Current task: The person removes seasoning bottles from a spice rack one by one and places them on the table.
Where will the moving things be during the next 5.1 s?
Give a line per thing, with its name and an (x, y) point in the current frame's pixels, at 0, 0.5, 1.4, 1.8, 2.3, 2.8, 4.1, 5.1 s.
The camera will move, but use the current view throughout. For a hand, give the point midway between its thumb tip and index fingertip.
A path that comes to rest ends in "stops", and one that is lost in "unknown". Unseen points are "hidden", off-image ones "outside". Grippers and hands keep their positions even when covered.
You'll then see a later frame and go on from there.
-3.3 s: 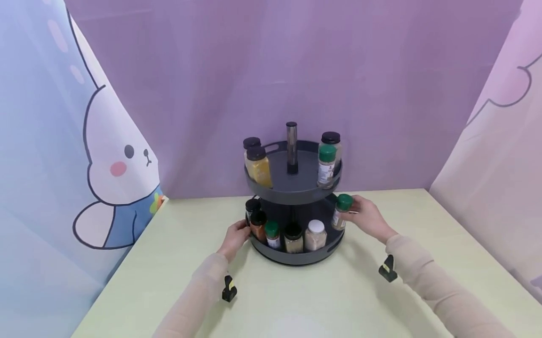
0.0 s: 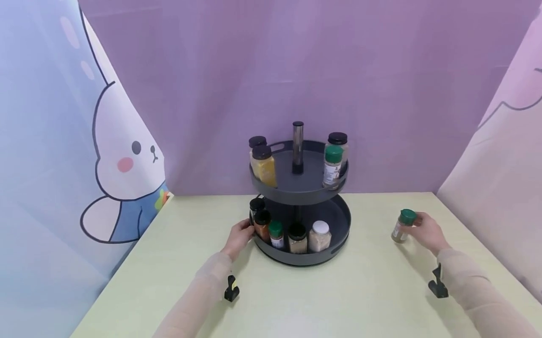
white-capped square jar of pale seasoning: (319, 237) (319, 237) (319, 237) (319, 237) (319, 237) (320, 236) (320, 236) (333, 220)
right hand: (404, 220) (403, 203) (353, 214) (336, 224) (319, 236) (315, 236) (315, 237) (329, 215)

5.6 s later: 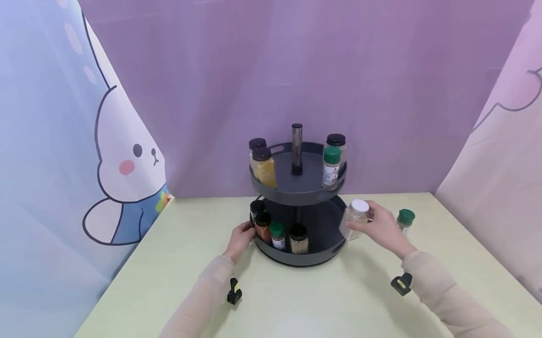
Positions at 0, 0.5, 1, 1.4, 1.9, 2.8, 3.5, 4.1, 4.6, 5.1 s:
white-capped square jar of pale seasoning: (355, 219) (379, 222) (398, 230) (410, 238) (422, 245) stops
right hand: (351, 213) (376, 217) (395, 227) (407, 233) (421, 238) (422, 238) (422, 239) (423, 240) (422, 227) (413, 214)

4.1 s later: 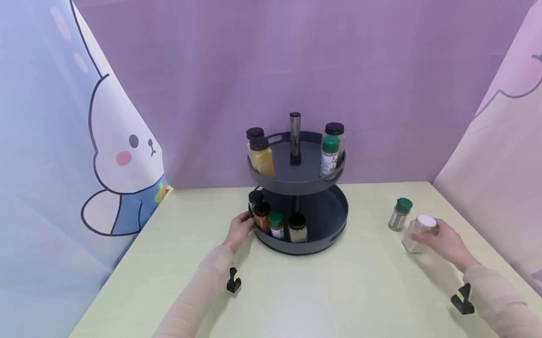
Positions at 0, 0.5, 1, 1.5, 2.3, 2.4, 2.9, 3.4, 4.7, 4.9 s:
right hand: (420, 228) (419, 215) (410, 202) (390, 203) (359, 212) (355, 213) (338, 217) (317, 224) (291, 228) (291, 228)

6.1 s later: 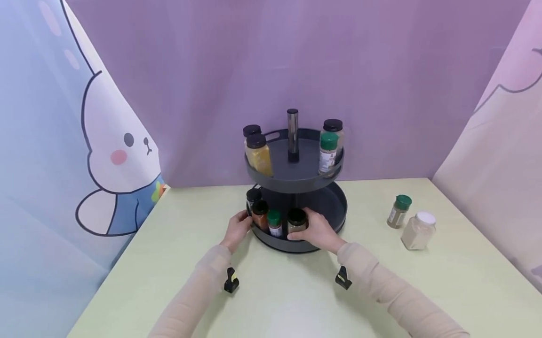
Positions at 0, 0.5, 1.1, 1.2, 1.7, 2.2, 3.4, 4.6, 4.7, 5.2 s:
black-capped jar of tan spice: (296, 223) (305, 217) (321, 206) (326, 204) (347, 203) (366, 208) (379, 218) (384, 221) stops
right hand: (292, 223) (299, 213) (315, 204) (319, 202) (342, 202) (363, 206) (375, 215) (382, 215) (383, 213) (384, 195)

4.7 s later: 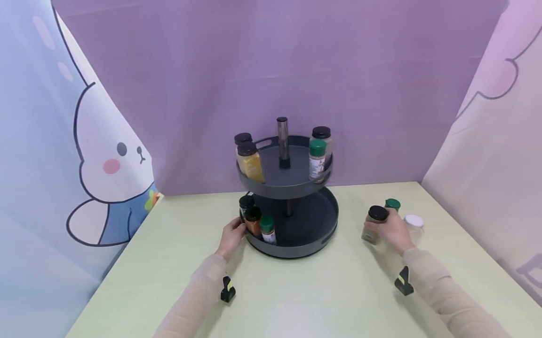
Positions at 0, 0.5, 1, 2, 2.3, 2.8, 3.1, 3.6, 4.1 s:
left hand: (241, 220) (241, 221) (241, 221) (234, 217) (233, 215) (235, 212) (241, 209) (246, 212) (248, 213)
right hand: (373, 216) (373, 200) (350, 193) (331, 218) stops

